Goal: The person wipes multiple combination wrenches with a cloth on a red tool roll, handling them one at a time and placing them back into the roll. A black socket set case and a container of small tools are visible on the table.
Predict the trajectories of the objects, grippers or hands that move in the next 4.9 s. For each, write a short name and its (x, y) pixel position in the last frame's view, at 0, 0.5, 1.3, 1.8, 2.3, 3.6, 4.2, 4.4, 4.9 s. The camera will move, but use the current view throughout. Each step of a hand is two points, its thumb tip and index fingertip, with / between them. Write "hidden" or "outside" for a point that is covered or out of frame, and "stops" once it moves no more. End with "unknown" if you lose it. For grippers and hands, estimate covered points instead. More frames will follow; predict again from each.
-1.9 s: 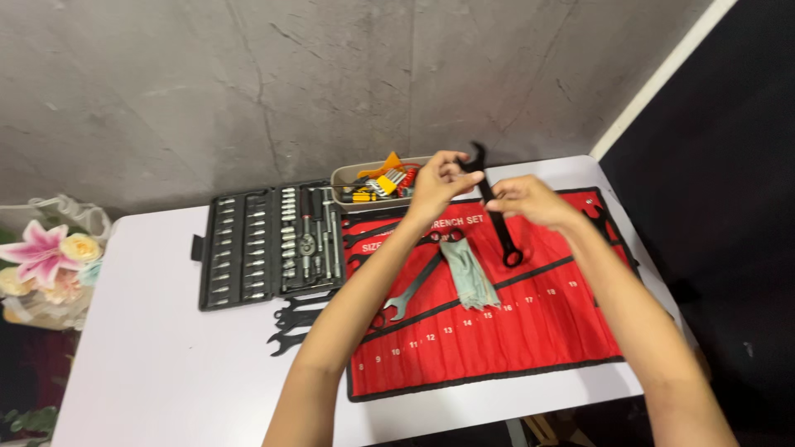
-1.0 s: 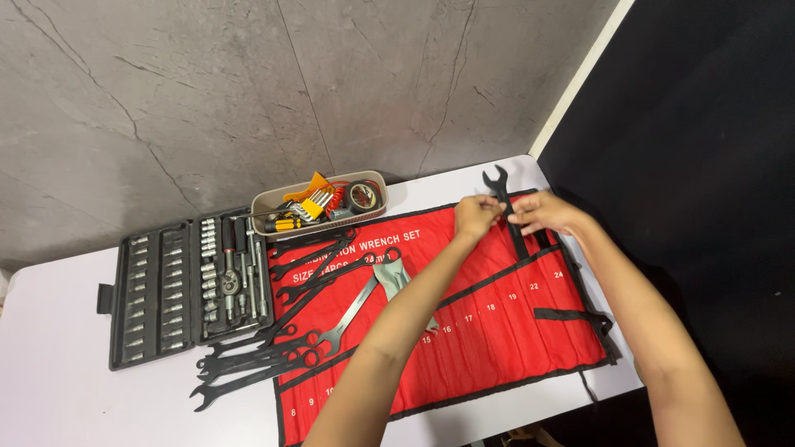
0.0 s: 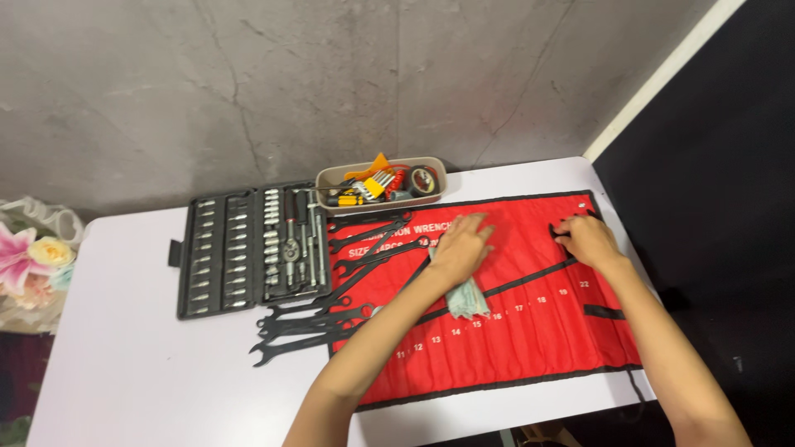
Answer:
black 22 mm combination wrench: (565, 246) (550, 256) stops
black 19 mm combination wrench: (414, 277) (407, 283) (399, 275) (400, 269) (391, 273) (396, 266) (398, 261) (401, 252) (393, 282)
pale green cloth: (463, 294) (434, 280) (390, 280) (384, 276) (401, 253) (370, 284) (428, 271) (400, 287) (417, 324)
left hand: (490, 249)/(490, 225) (404, 310)/(390, 290) (390, 293)/(383, 286) (388, 288)/(380, 287) (373, 282)/(385, 296) (375, 281)/(387, 295) (379, 283)/(392, 292) (384, 279)/(394, 287) (374, 234)/(368, 220)
right hand: (559, 238)/(558, 229) (442, 288)/(459, 254) (420, 291)/(400, 270) (413, 287)/(396, 266) (424, 266)/(410, 244) (403, 297)/(385, 270) (438, 236)/(425, 241) (408, 246)/(396, 249) (395, 287)/(402, 294)

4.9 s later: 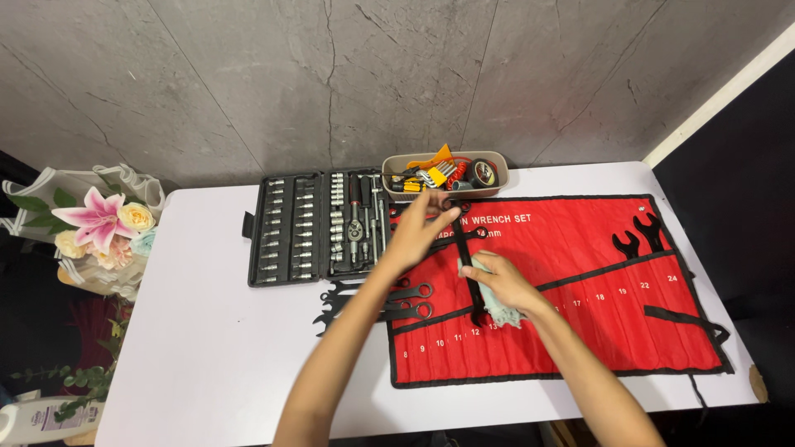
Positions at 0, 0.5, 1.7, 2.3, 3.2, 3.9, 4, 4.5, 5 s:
black 19 mm combination wrench: (466, 262) (456, 258) (463, 234) (467, 235) (465, 239) (473, 236) (473, 242) (471, 247) (469, 229)
pale green cloth: (497, 302) (537, 310) (511, 220) (522, 217) (524, 218) (461, 254) (482, 238) (511, 223) (499, 248)
left hand: (454, 213)/(446, 200) (433, 212)/(431, 211) (437, 252)/(435, 244) (434, 257)/(441, 245) (434, 251)/(436, 264) (441, 258)/(444, 272) (444, 261)/(440, 277) (444, 268)/(435, 282) (443, 250)/(446, 272)
right hand: (463, 268)/(466, 276) (491, 301)/(497, 303) (510, 237)/(501, 212) (520, 233)/(517, 210) (519, 230)/(520, 205) (475, 265)/(465, 244) (484, 251)/(477, 231) (512, 236)/(508, 212) (504, 228)/(488, 223)

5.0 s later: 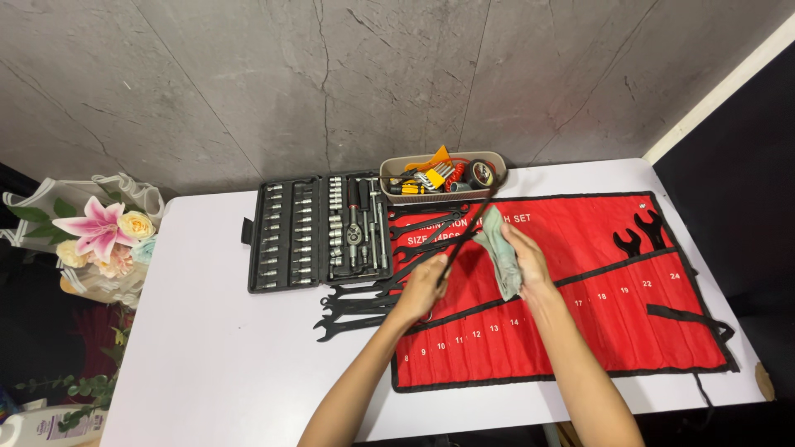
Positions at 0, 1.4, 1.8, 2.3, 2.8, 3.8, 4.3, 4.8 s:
black 19 mm combination wrench: (468, 233) (458, 247) (489, 251) (485, 245) (471, 237) (469, 252) stops
pale green cloth: (499, 252) (496, 321) (544, 248) (540, 246) (479, 238) (503, 234) (522, 223) (527, 223)
left hand: (443, 254)/(446, 277) (450, 191)/(447, 191) (460, 266)/(452, 263) (451, 261)/(449, 250) (428, 259)/(441, 241) (449, 265)/(442, 275) (444, 262)/(444, 274) (442, 265)/(445, 276)
right hand: (504, 232)/(488, 227) (472, 288)/(462, 288) (554, 211)/(541, 213) (541, 218)/(552, 210) (486, 252)/(477, 233) (499, 248)/(495, 227) (517, 240)/(515, 216) (524, 239)/(520, 214)

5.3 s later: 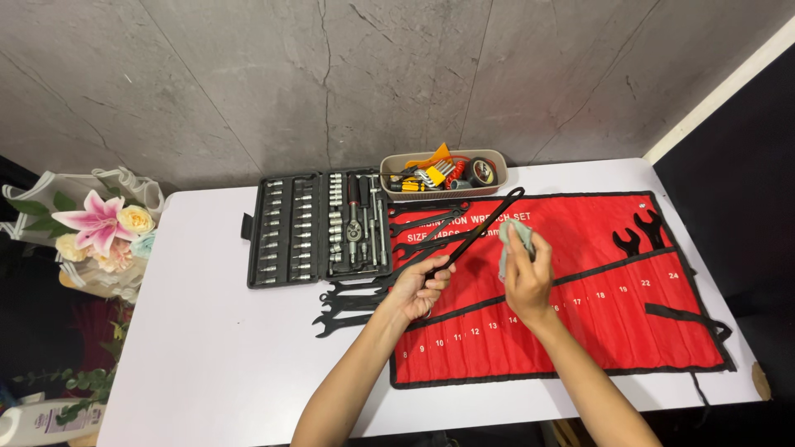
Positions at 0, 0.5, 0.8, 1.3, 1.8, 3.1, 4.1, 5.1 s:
black 19 mm combination wrench: (473, 237) (468, 244) (467, 247) (469, 253) (463, 230) (444, 232) (544, 217) (606, 209)
pale green cloth: (514, 243) (507, 220) (494, 229) (479, 245) (511, 270) (459, 236) (509, 229) (509, 229)
left hand: (442, 256)/(447, 267) (443, 258)/(446, 271) (450, 266)/(442, 273) (443, 272)/(435, 267) (430, 229)/(407, 193) (444, 260)/(449, 258) (530, 247)/(531, 241) (602, 241)/(598, 230)
right hand: (509, 250)/(509, 230) (506, 233)/(502, 213) (497, 246)/(485, 228) (481, 256)/(473, 244) (496, 250)/(497, 242) (469, 249)/(452, 229) (558, 175)/(554, 168) (600, 170)/(593, 165)

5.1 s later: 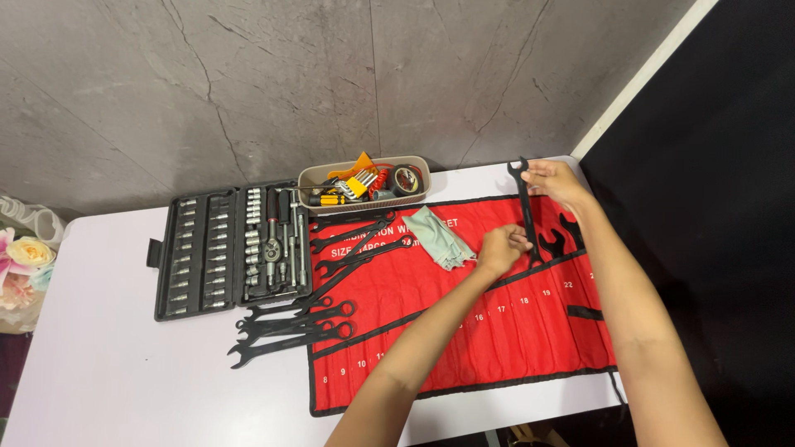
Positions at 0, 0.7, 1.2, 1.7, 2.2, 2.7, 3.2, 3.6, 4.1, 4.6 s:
black 19 mm combination wrench: (527, 215) (530, 242) (528, 261) (521, 263) (512, 267) stops
black 18 mm combination wrench: (363, 256) (363, 256) (363, 256) (367, 257) (388, 251) (398, 251) (389, 255) (389, 256) (389, 253) (385, 233)
pale green cloth: (437, 238) (437, 238) (437, 238) (437, 238) (428, 229) (431, 239) (383, 262) (392, 258) (375, 262) (407, 278)
left hand: (530, 245)/(526, 235) (513, 269)/(512, 247) (488, 288)/(505, 267) (346, 269)/(351, 255) (341, 268)/(343, 259) (365, 263)/(363, 262) (355, 262)/(356, 259) (354, 263)/(358, 260) (352, 260)/(359, 258) (341, 257)/(352, 255)
right hand: (523, 174)/(519, 169) (525, 219)/(519, 206) (540, 244)/(522, 227) (489, 245)/(486, 238) (422, 239)/(422, 224) (426, 248)/(427, 228) (369, 276)/(375, 268) (384, 265)/(386, 252) (376, 268)/(369, 255) (404, 249)/(404, 241)

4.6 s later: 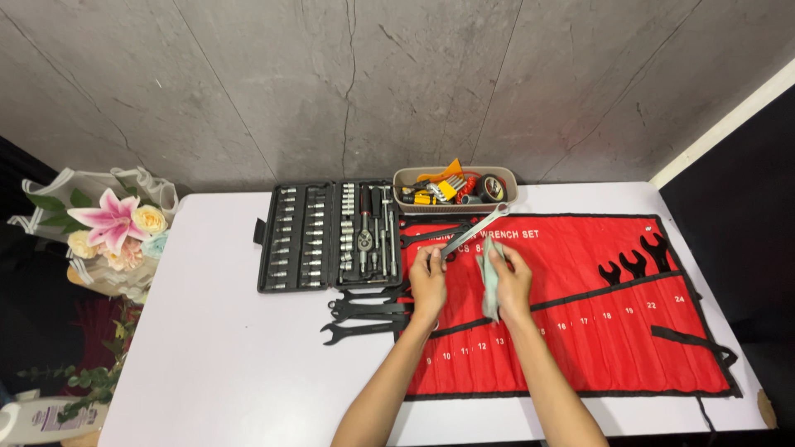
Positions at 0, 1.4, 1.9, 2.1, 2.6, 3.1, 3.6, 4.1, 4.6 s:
black 18 mm combination wrench: (470, 233) (470, 253) (482, 251) (487, 259) (475, 242) (476, 244) (477, 251) stops
pale green cloth: (491, 278) (490, 316) (529, 289) (531, 271) (523, 235) (490, 250) (476, 258) (514, 245) (509, 271)
left hand: (438, 250)/(447, 249) (480, 209)/(469, 217) (445, 245)/(444, 238) (457, 274)/(456, 273) (446, 258)/(445, 262) (454, 261)/(453, 260) (447, 272)/(453, 262) (446, 275)/(450, 266) (458, 275)/(457, 276)
right hand: (498, 249)/(496, 242) (460, 297)/(459, 294) (525, 248)/(519, 256) (529, 234)/(530, 238) (519, 242)/(524, 225) (497, 256)/(493, 237) (479, 269)/(471, 252) (512, 258)/(504, 242) (525, 233)/(505, 229)

